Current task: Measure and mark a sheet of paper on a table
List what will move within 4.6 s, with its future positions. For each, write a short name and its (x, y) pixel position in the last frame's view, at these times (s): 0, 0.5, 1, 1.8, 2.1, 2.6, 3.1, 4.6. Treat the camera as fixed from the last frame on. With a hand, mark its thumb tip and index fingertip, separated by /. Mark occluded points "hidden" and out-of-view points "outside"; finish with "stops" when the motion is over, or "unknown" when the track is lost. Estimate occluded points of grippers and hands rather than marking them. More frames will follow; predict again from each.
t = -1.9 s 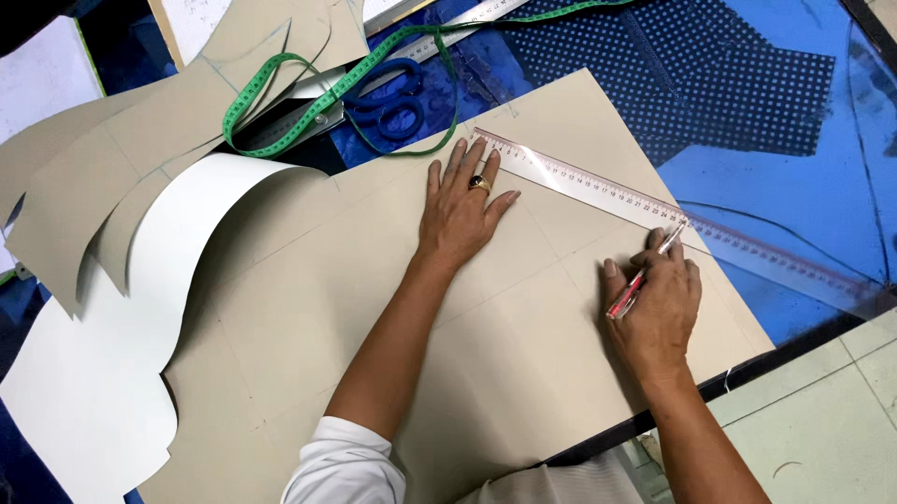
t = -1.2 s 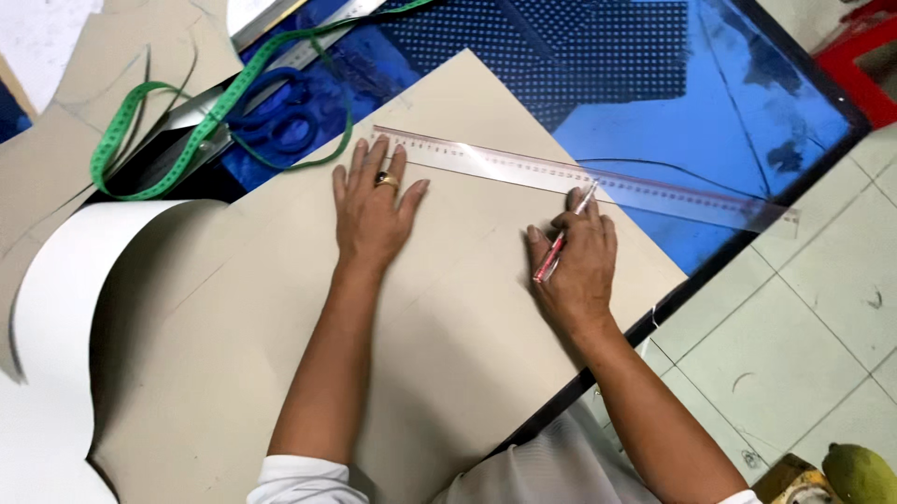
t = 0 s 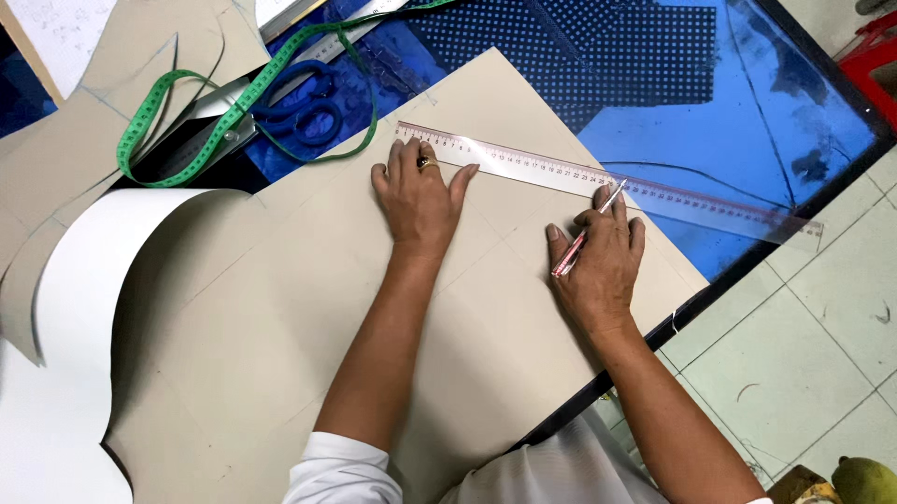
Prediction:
clear plastic ruler: (605, 186) (610, 189) (608, 190) (586, 184) (586, 182) (585, 183) (585, 185) (606, 185)
red and silver pen: (587, 232) (585, 230) (603, 218) (519, 123) (514, 123) (511, 125) (512, 127) (590, 136)
left hand: (476, 168)/(429, 147) (441, 185)/(453, 151) (441, 187)/(459, 156) (446, 199)/(463, 160) stops
right hand: (549, 230)/(580, 224) (547, 229)/(578, 221) (570, 211)/(586, 196) (479, 115)/(495, 129) (473, 115)/(488, 127) (473, 115)/(488, 128) (473, 116)/(489, 131) (552, 126)/(563, 140)

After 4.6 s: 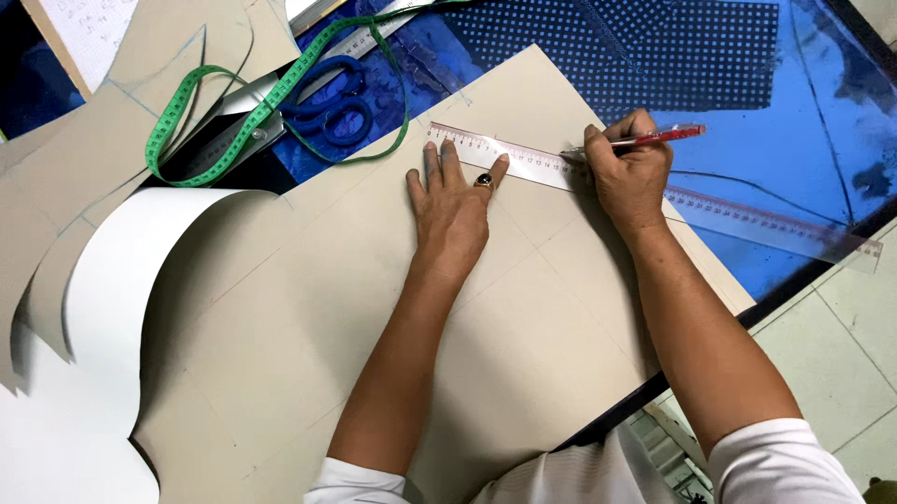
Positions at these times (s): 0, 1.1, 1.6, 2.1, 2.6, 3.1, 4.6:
red and silver pen: (636, 140) (631, 144) (633, 140) (582, 118) (585, 121) (579, 120) (824, 222)
right hand: (595, 128)/(606, 144) (589, 131)/(602, 148) (595, 128)/(607, 144) (539, 112)/(557, 133) (542, 114)/(564, 135) (536, 116)/(554, 134) (734, 229)/(803, 199)

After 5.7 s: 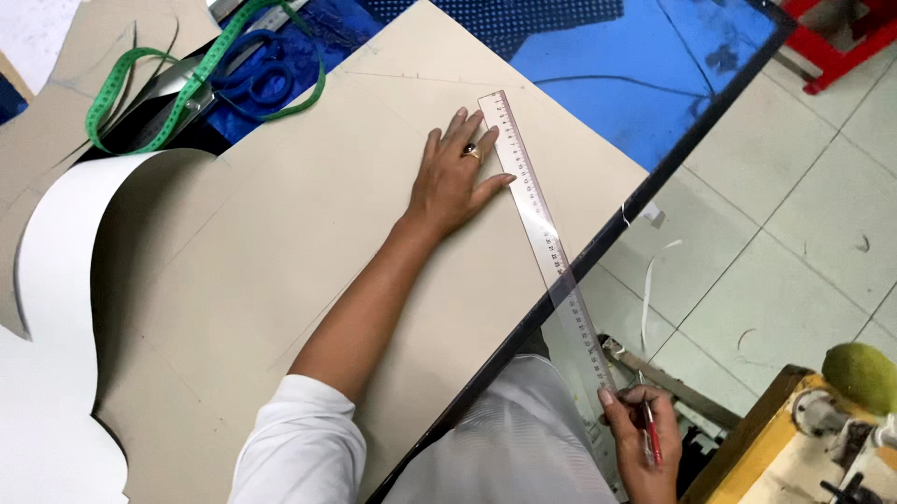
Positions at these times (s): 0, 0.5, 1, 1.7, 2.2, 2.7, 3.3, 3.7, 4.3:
clear plastic ruler: (552, 260) (539, 269) (557, 74) (539, 85) (546, 91) (553, 98) (544, 87) (541, 87) (546, 102)
red and silver pen: (650, 426) (756, 335) (571, 172) (610, 158) (627, 232) stops
left hand: (506, 178)/(491, 133) (451, 259)/(467, 222) (540, 233)/(512, 197) (528, 100)/(535, 72) (532, 88)/(540, 65) (531, 89)/(531, 76) (502, 77)/(536, 50) (509, 80)/(532, 61) (553, 139)/(528, 82)
right hand: (604, 393)/(623, 399) (681, 316)/(718, 313) (528, 174)/(567, 157) (566, 164)/(586, 123) (590, 228)/(618, 224) (585, 229)/(615, 224) stops

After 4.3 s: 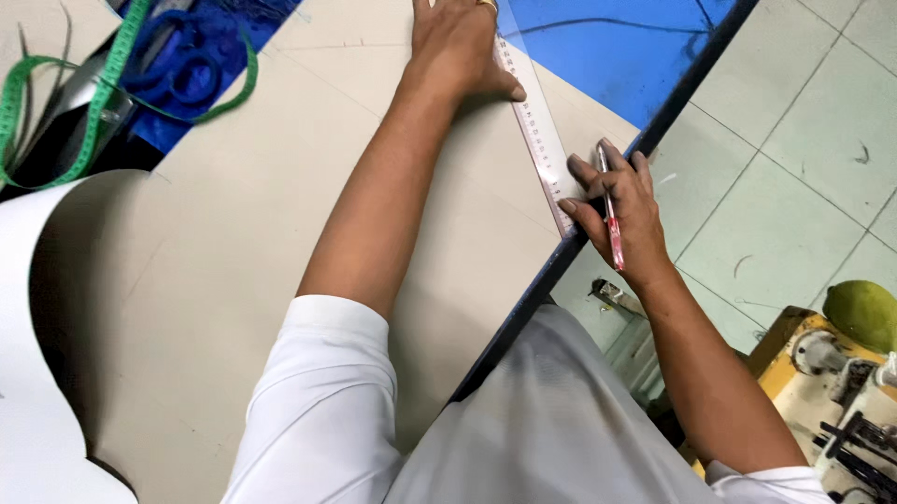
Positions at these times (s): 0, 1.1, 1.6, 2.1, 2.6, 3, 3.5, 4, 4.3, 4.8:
red and silver pen: (610, 209) (592, 215) (586, 215) (585, 214) (585, 214) (587, 140) (570, 136) (560, 139) (559, 139) (676, 164)
left hand: (523, 98)/(489, 31) (524, 101)/(493, 57) (523, 101)/(492, 44) (524, 101)/(489, 54) (525, 99)/(494, 44) (515, 83)/(493, 28) (514, 83)/(494, 31) (514, 83)/(496, 30) stops
right hand: (565, 205)/(595, 196) (559, 189)/(557, 180) (554, 192)/(551, 182) (553, 191)/(551, 184) (554, 191)/(549, 183) (552, 120)/(547, 117) (538, 120)/(534, 114) (530, 124)/(525, 116) (532, 126)/(525, 118) (626, 138)/(622, 125)

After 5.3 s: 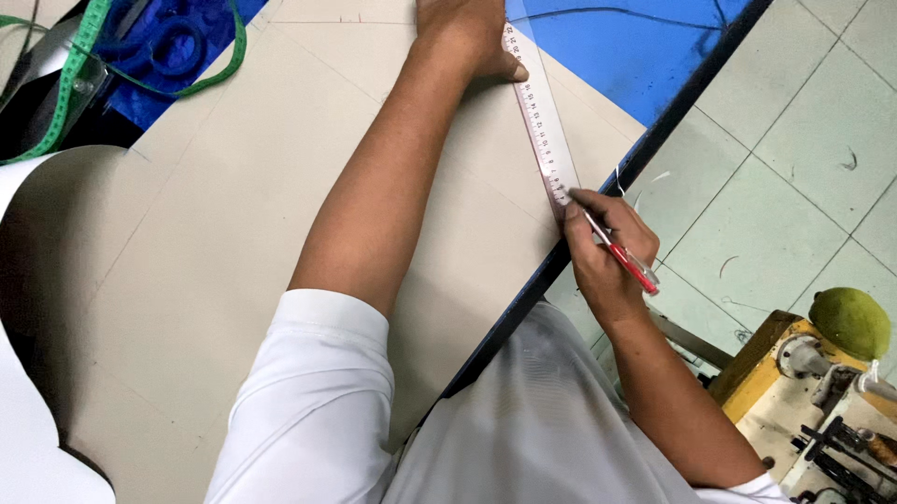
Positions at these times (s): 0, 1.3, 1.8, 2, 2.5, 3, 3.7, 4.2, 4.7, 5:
clear plastic ruler: (521, 59) (592, 41) (428, 156) (504, 233) (617, 375) (605, 355) (610, 357) (598, 369) (603, 371) (608, 377)
red and silver pen: (615, 248) (861, 216) outside outside (650, 47) (624, 71) (587, 123) (589, 126) (593, 128) (623, 125)
left hand: (525, 79)/(492, 37) (559, 1)/outside (481, 123)/(479, 53) (522, 212)/(519, 132) (568, 259)/(539, 255) (559, 254)/(526, 246) (556, 250)/(524, 243) (537, 273)/(504, 266) stops
right hand: (575, 207)/(573, 195) (776, 144)/(834, 163) outside outside (581, 65)/(545, 87) (574, 112)/(565, 100) (546, 161)/(552, 153) (548, 166)/(551, 154) (549, 161)/(561, 155) (586, 164)/(572, 161)

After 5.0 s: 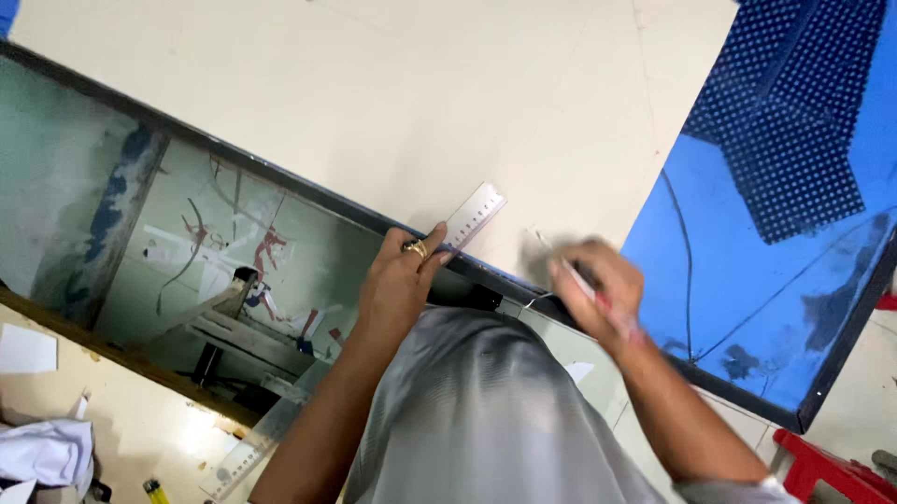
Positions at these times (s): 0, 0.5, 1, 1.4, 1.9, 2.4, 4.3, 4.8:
clear plastic ruler: (356, 340) (356, 346) (320, 299) (225, 196) outside (300, 157) (348, 176) (361, 172)
red and silver pen: (591, 291) (569, 347) (534, 312) (445, 233) (430, 137) (494, 252) (563, 271) (574, 259)
left hand: (443, 256)/(440, 227) (443, 256)/(438, 228) (429, 248)/(435, 220) (394, 223)/(387, 216) (56, 14)/(82, 13) (288, 144)/(289, 150) unknown
right hand: (550, 270)/(550, 256) (523, 323)/(519, 311) (499, 276)/(499, 266) (407, 228)/(438, 204) (399, 85)/(432, 91) (451, 259)/(473, 232) (514, 280)/(547, 257) (522, 261)/(560, 244)

